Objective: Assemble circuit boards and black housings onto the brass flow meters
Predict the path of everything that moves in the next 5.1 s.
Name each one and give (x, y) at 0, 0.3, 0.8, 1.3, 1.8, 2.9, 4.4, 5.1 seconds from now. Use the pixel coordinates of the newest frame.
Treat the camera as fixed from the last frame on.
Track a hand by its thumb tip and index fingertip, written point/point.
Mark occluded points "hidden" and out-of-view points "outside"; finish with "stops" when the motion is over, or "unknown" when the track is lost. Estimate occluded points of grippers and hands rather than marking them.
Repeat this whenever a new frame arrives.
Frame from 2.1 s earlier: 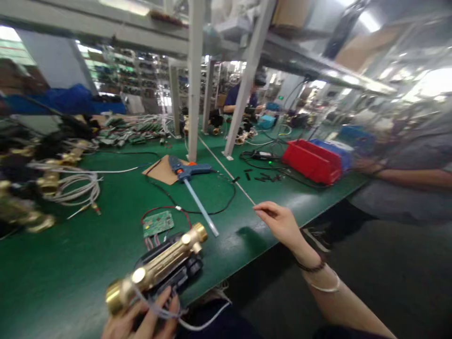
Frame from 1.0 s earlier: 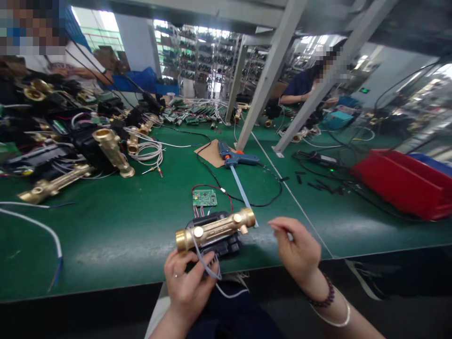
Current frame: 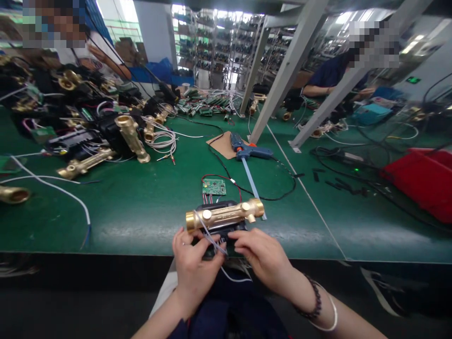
brass flow meter with black housing and circuit board: (225, 219) (226, 218) (225, 219) (225, 219) (225, 218) (222, 219) (261, 193) (261, 192)
left hand: (218, 241)/(215, 237) (216, 241)/(217, 236) (217, 241)/(217, 238) (217, 241)/(217, 238) (218, 241)/(217, 237) (214, 241)/(214, 235) (248, 213)/(252, 206) (247, 213)/(251, 206)
right hand: (240, 248)/(236, 251) (235, 242)/(229, 242) (230, 239)/(222, 238) (232, 237)/(221, 235) (230, 239)/(222, 238) (272, 199)/(258, 195) (264, 206)/(256, 206) (268, 216)/(255, 207)

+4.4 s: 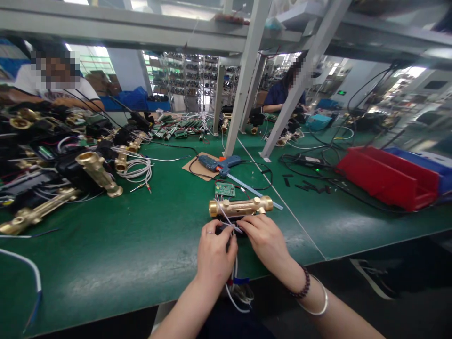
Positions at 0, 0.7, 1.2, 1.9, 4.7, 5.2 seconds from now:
left hand: (230, 235)/(233, 226) (229, 234)/(232, 226) (226, 236)/(230, 228) (232, 243)/(238, 236) unknown
right hand: (244, 225)/(237, 225) (249, 234)/(236, 227) (241, 225)/(238, 230) (243, 228)/(235, 227) unknown

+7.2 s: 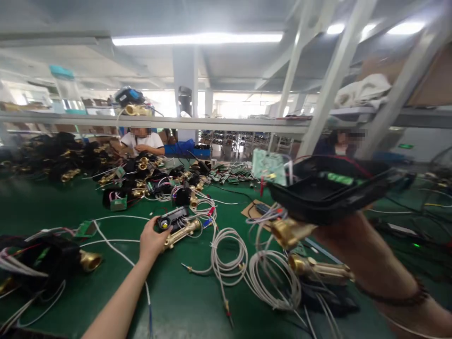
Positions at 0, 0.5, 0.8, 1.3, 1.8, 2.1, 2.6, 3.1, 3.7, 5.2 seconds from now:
brass flow meter with black housing and LCD board: (321, 201) (297, 315) outside (282, 323) (303, 323) (306, 322) (315, 320) (307, 319) (309, 324) (309, 331)
left hand: (171, 224)/(163, 216) (216, 281)/(210, 245) (251, 309)/(255, 312) (262, 268)/(244, 273) (278, 281)/(266, 292) (282, 281)/(270, 295) (296, 297)/(283, 279) (296, 330)/(279, 290) (293, 331)/(279, 299) (303, 336)/(289, 313)
right hand: (340, 183)/(312, 181) (311, 301)/(275, 281) unknown

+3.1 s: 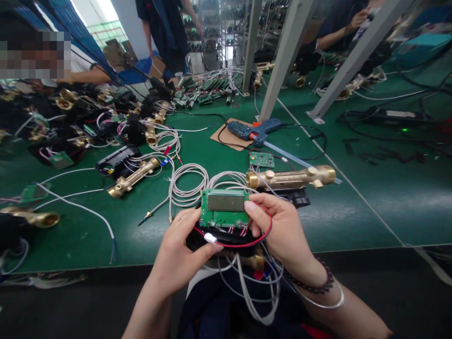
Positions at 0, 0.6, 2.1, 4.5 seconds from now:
brass flow meter with black housing and LCD board: (227, 234) (228, 237) (224, 248) hidden
left hand: (221, 240)/(212, 212) (218, 242)/(210, 220) (221, 247)/(211, 233) unknown
right hand: (242, 205)/(242, 208) (243, 209)/(243, 210) (251, 232)/(243, 216) (230, 236)/(219, 229)

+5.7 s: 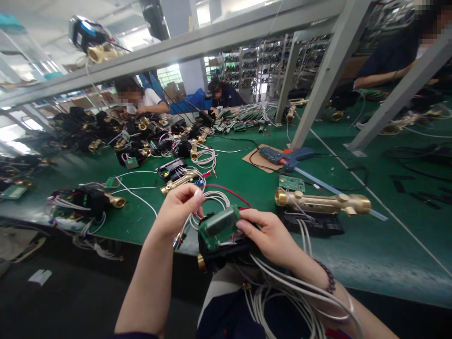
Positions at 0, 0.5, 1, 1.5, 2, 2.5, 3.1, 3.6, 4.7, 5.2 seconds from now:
brass flow meter with black housing and LCD board: (227, 245) (234, 239) (240, 231) (238, 231) (237, 233) (237, 230) (235, 228) (235, 228) (230, 226) (234, 225)
coiled grey sensor cable: (213, 205) (213, 205) (213, 205) (213, 205) (213, 205) (213, 205) (213, 176) (212, 158) stops
left hand: (209, 195)/(204, 203) (215, 220)/(209, 219) (238, 210)/(237, 214) (236, 200)/(229, 202) (194, 163)/(203, 160) (139, 207)/(151, 196) (202, 170)/(199, 170) (229, 198)/(219, 209) (216, 197)/(216, 186) (236, 210)/(231, 195)
right hand: (235, 222)/(234, 234) (249, 207)/(240, 203) (255, 225)/(253, 212) (255, 231)/(256, 243) (256, 232)/(258, 244) (255, 231)/(251, 240) (254, 234)/(249, 242) (255, 231)/(253, 243) (242, 215)/(237, 221) (246, 217)/(238, 218)

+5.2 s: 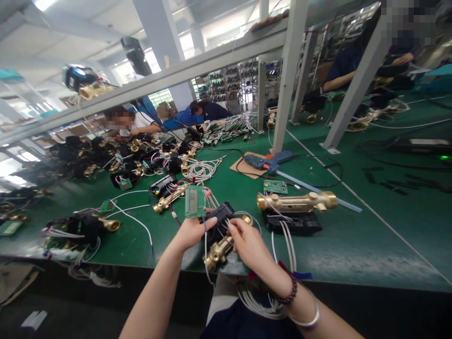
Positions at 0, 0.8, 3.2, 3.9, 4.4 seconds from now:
brass flow meter with black housing and LCD board: (222, 235) (206, 250) (232, 276) (231, 253) (225, 235)
left hand: (220, 220)/(218, 207) (184, 243)/(183, 235) (193, 209)/(205, 207) (217, 207)/(226, 207) (216, 210)/(227, 203)
right hand: (232, 226)/(226, 228) (228, 260)/(225, 243) (239, 282)/(232, 294) (230, 271)/(224, 270) (221, 236)/(217, 236)

